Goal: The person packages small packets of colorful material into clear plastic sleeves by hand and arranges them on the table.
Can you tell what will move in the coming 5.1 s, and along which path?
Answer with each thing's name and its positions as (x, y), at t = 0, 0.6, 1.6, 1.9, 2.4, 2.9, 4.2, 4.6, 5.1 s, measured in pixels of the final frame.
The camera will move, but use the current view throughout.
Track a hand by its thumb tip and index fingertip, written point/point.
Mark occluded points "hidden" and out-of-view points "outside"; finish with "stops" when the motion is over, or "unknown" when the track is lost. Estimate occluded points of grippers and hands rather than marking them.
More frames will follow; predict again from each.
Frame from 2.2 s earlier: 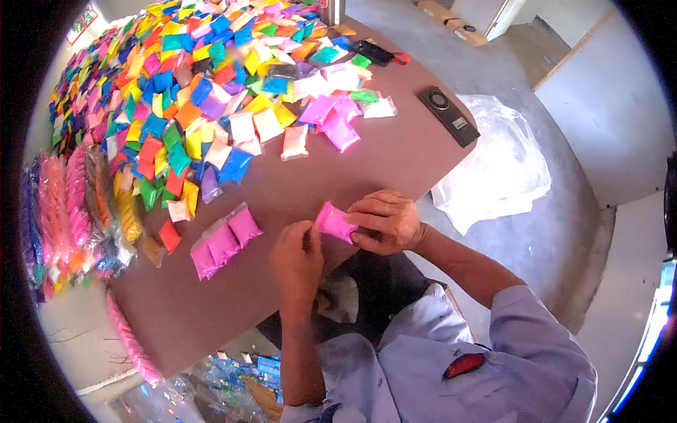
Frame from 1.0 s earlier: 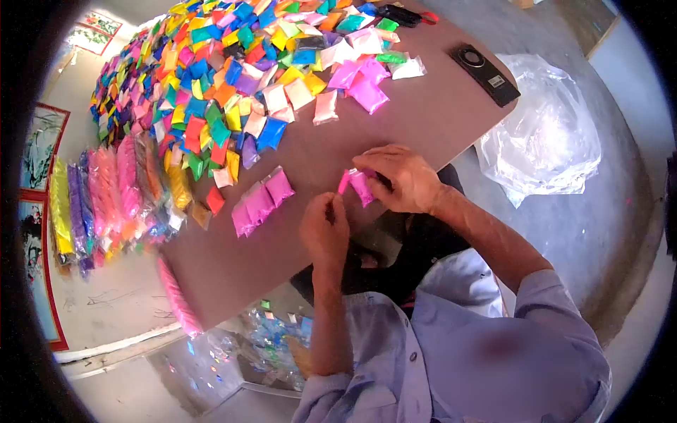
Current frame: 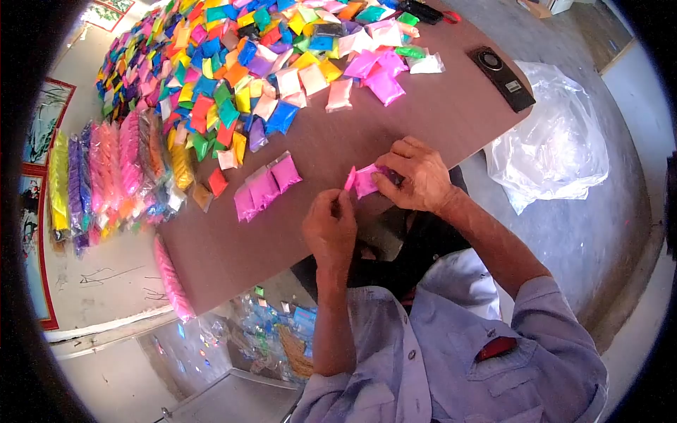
pink clay packet: (369, 181) (365, 181) (368, 180) (368, 181) (365, 180) (363, 177) (362, 177) (363, 176) (369, 197)
thin pink plastic tool: (348, 185) (345, 182) (362, 175) (355, 177) (367, 190) (359, 189) (219, 249) stops
left hand: (346, 196)/(342, 196) (341, 194)/(337, 194) (358, 183)/(354, 184) (347, 189)/(344, 190) (365, 200)/(360, 198) (358, 200)/(353, 199) (218, 255)/(218, 258) stops
right hand: (383, 175)/(384, 165) (380, 176)/(389, 170) (380, 175)/(388, 170) (383, 175)/(388, 171) (384, 173)/(388, 170) (384, 172)/(388, 171) (375, 228)/(365, 182) (374, 226)/(358, 179) (382, 225)/(360, 196)

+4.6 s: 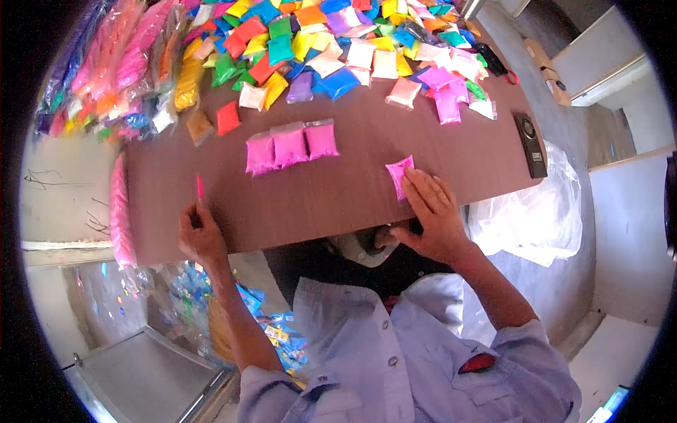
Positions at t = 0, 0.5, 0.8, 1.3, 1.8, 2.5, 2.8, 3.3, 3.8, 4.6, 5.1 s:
pink clay packet: (403, 178) (400, 200) (391, 190) (331, 144) (320, 137) stops
pink clay packet: (447, 108) (447, 108) (447, 108) (447, 108) (447, 108) (447, 108) (449, 110) (443, 150) (445, 153) (443, 154) (433, 156)
left hand: (199, 203)/(197, 205) (199, 202)/(197, 203) (199, 201)/(197, 202) (198, 203)/(196, 204) (197, 203)/(196, 203) (196, 203)/(195, 202) (198, 203)/(196, 205) (197, 202)/(196, 204) (199, 200)/(195, 202) (277, 205)/(268, 195) (431, 151)/(429, 150)
right hand: (398, 230)/(406, 180) (405, 231)/(402, 197) (400, 203)/(399, 181) (330, 136)/(331, 127) (314, 124)/(318, 117) (396, 108)/(401, 98) (441, 109)/(458, 101) (438, 150)/(441, 143) (447, 150)/(442, 146) (457, 147)/(444, 144) (452, 153)/(442, 143)

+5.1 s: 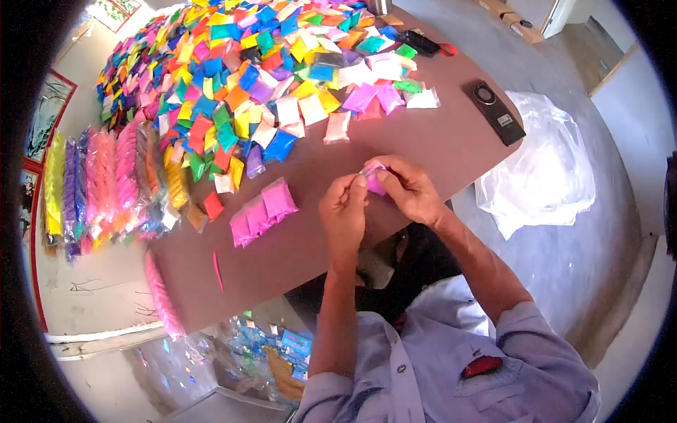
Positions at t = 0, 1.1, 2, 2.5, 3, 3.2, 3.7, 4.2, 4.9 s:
pink clay packet: (374, 179) (378, 187) (372, 180) (367, 176) (377, 189) (379, 190) (372, 189) (370, 196) (357, 175)
left hand: (362, 180)/(365, 178) (376, 188)/(377, 190) (375, 187)/(375, 178) (374, 188)/(373, 180) (370, 186)/(371, 184) (371, 182)/(372, 179) (368, 183)/(366, 181) (358, 182)/(359, 182) (339, 181)/(340, 170)
right hand: (382, 172)/(371, 166) (381, 175)/(376, 173) (379, 177)/(375, 172) (378, 179)/(373, 176) (378, 178)/(375, 174) (381, 175)/(377, 173) (378, 178)/(376, 170) (383, 185)/(383, 183) (366, 171)/(364, 164)

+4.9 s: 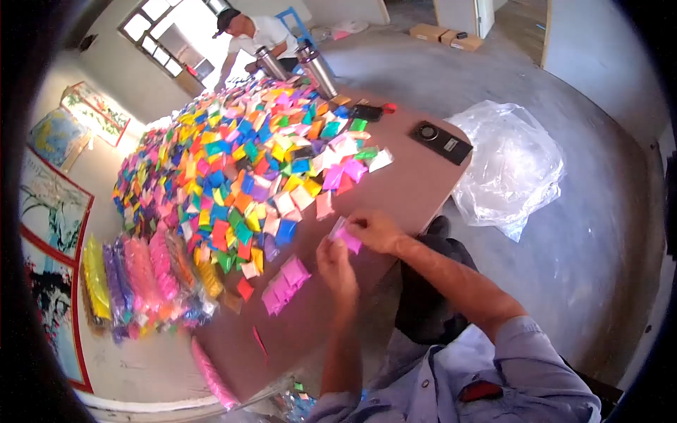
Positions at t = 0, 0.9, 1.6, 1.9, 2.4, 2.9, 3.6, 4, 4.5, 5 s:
pink clay packet: (346, 236) (333, 260) (350, 241) (352, 244) (356, 244) (359, 248) (350, 240) (351, 245) (349, 240) (352, 233)
left hand: (331, 243)/(331, 235) (338, 268)/(341, 264) (347, 245)/(349, 249) (346, 241)/(349, 245) (346, 239)/(348, 239) (351, 238)/(353, 239) (340, 234)/(342, 234) stops
right hand: (348, 230)/(348, 226) (335, 257)/(340, 256) (354, 239)/(355, 239) (357, 240)/(357, 239) (357, 240)/(355, 238) (360, 237)/(359, 234) (356, 246)/(356, 239) (356, 248)/(357, 242) (358, 241)/(357, 236) (359, 241)/(359, 234)

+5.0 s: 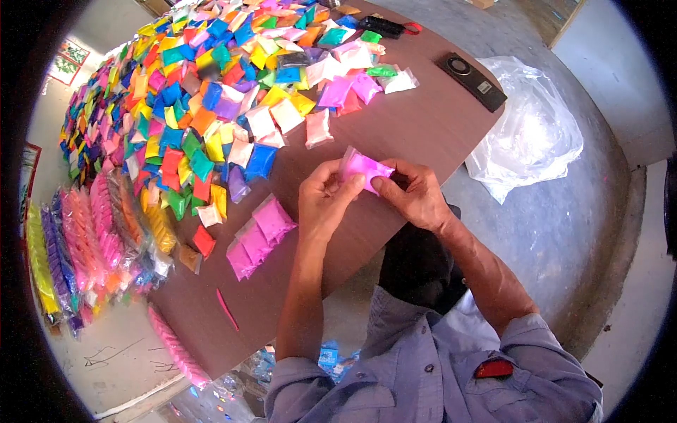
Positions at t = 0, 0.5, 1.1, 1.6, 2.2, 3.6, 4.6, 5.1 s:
pink clay packet: (365, 171) (366, 175) (367, 186) (368, 188) (376, 191) (375, 186) (377, 209) (371, 200)
left hand: (358, 173)/(354, 166) (361, 177)/(358, 173) (356, 176)/(355, 174) (359, 191)/(357, 183) (372, 197)/(369, 194) (377, 203)/(365, 189) (365, 198)/(366, 195) (366, 195)/(366, 192)
right hand: (374, 184)/(373, 173) (375, 183)/(372, 175) (375, 188)/(371, 178) (376, 183)/(373, 181) (383, 179)/(375, 176) (378, 186)/(376, 183) (376, 192)/(373, 190) (375, 193)/(368, 186)

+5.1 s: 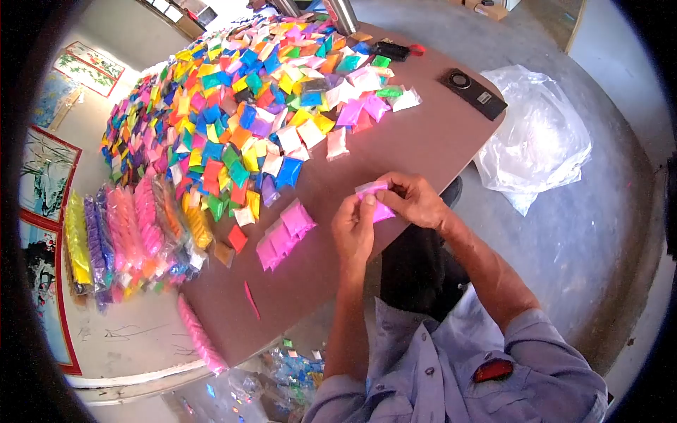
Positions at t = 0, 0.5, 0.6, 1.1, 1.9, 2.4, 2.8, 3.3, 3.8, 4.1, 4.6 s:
pink clay packet: (376, 201) (379, 201) (379, 201) (375, 198) (369, 214) (376, 215) stops
thin pink plastic tool: (252, 299) (252, 299) (252, 299) (252, 299) (249, 298) (240, 301) (367, 232) (359, 212) (369, 200) (376, 211) (362, 215)
left hand: (370, 196)/(372, 194) (369, 195)/(369, 193) (376, 195)/(374, 189) (375, 198)/(365, 185) (251, 310)/(242, 309) (245, 307)/(246, 309) (355, 243)/(351, 234) (354, 220)/(352, 216) (362, 203)/(360, 200) (370, 217)/(367, 214) (357, 221)/(353, 220)
right hand: (379, 195)/(375, 190) (380, 193)/(376, 190) (382, 191)/(378, 187) (378, 189)/(377, 184) (374, 237)/(362, 215) (388, 238)/(382, 220) stops

